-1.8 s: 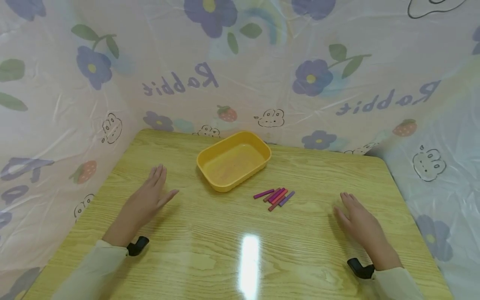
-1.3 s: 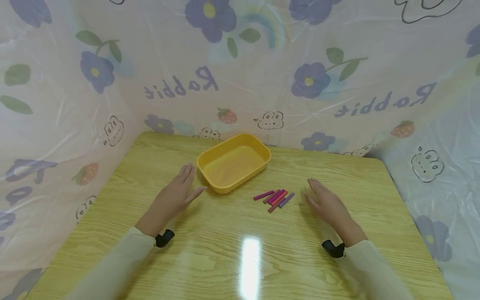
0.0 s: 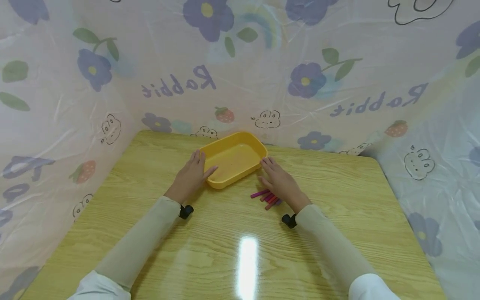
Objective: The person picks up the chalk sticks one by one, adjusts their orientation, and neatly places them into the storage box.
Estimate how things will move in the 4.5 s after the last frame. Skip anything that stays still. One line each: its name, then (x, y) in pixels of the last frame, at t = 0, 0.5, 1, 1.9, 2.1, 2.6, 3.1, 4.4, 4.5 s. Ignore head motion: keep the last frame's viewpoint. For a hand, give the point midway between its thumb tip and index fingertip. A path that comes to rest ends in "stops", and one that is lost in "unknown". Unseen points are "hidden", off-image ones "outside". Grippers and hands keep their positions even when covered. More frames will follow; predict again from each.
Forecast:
yellow plastic storage box: (232, 160) (231, 160) (228, 162) (224, 169) (223, 170) (221, 173) (218, 178) (217, 191) (217, 191)
left hand: (211, 161) (208, 155) (207, 154) (206, 154) (206, 155) (205, 157) (203, 161) (201, 173) (201, 173)
right hand: (262, 170) (259, 173) (256, 181) (243, 197) (241, 200) (236, 207) (233, 213) (233, 229) (233, 229)

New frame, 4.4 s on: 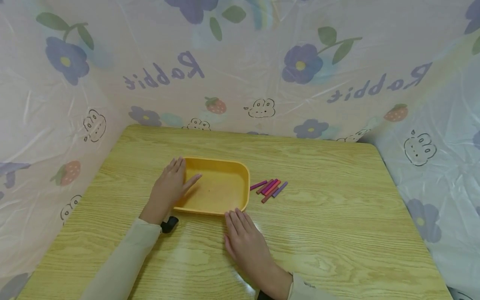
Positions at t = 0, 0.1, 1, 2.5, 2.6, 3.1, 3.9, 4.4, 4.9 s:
magenta chalk stick: (257, 185) (257, 185) (257, 185) (257, 185) (257, 185) (259, 186) (259, 187) (260, 185) (262, 172)
left hand: (193, 169) (193, 170) (188, 167) (172, 196) unknown
right hand: (227, 227) (227, 227) (235, 221) (261, 185) (260, 185) (259, 185) (258, 187) (259, 186) (265, 173)

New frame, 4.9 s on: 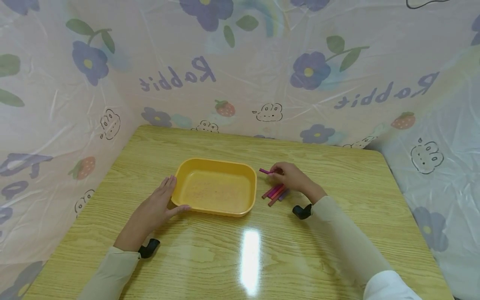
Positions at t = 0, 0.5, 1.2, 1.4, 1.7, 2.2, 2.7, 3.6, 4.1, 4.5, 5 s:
magenta chalk stick: (269, 173) (273, 161) (264, 159) (261, 161) (254, 165) (239, 173) (226, 177) (207, 183) (203, 188) stops
right hand: (272, 175) (274, 163) (266, 160) (262, 162) (256, 166) (241, 174) (228, 180) (207, 185) (203, 190) stops

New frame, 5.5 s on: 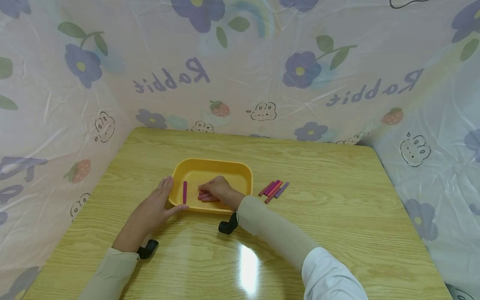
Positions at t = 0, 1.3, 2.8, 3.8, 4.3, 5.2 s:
right hand: (199, 190) (199, 181) (265, 184) (267, 192) (267, 193) (270, 186)

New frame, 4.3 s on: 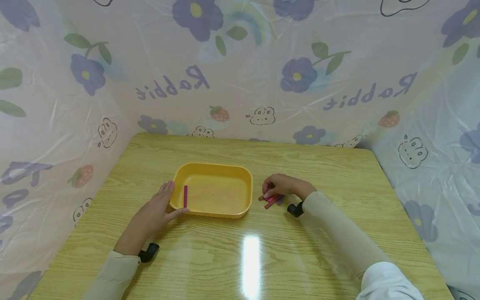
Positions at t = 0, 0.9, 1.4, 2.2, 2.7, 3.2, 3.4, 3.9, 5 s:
reddish-brown chalk stick: (267, 193) (269, 187) (271, 176) (265, 167) (248, 173) (231, 178) (224, 179) (203, 183) (195, 187)
right hand: (267, 196) (270, 189) (271, 178) (265, 166) (248, 171) (231, 178) (223, 178) (202, 182) (195, 185)

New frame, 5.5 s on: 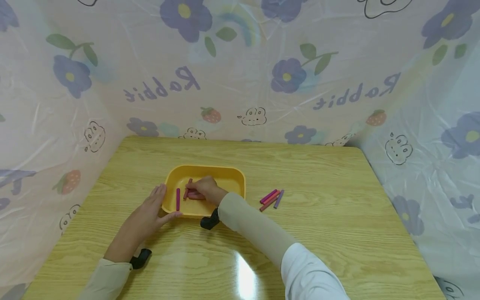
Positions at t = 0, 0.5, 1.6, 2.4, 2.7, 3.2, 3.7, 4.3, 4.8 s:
right hand: (187, 187) (187, 187) (219, 173) (269, 172) (270, 183) (269, 195) (268, 197) (265, 197) (263, 191)

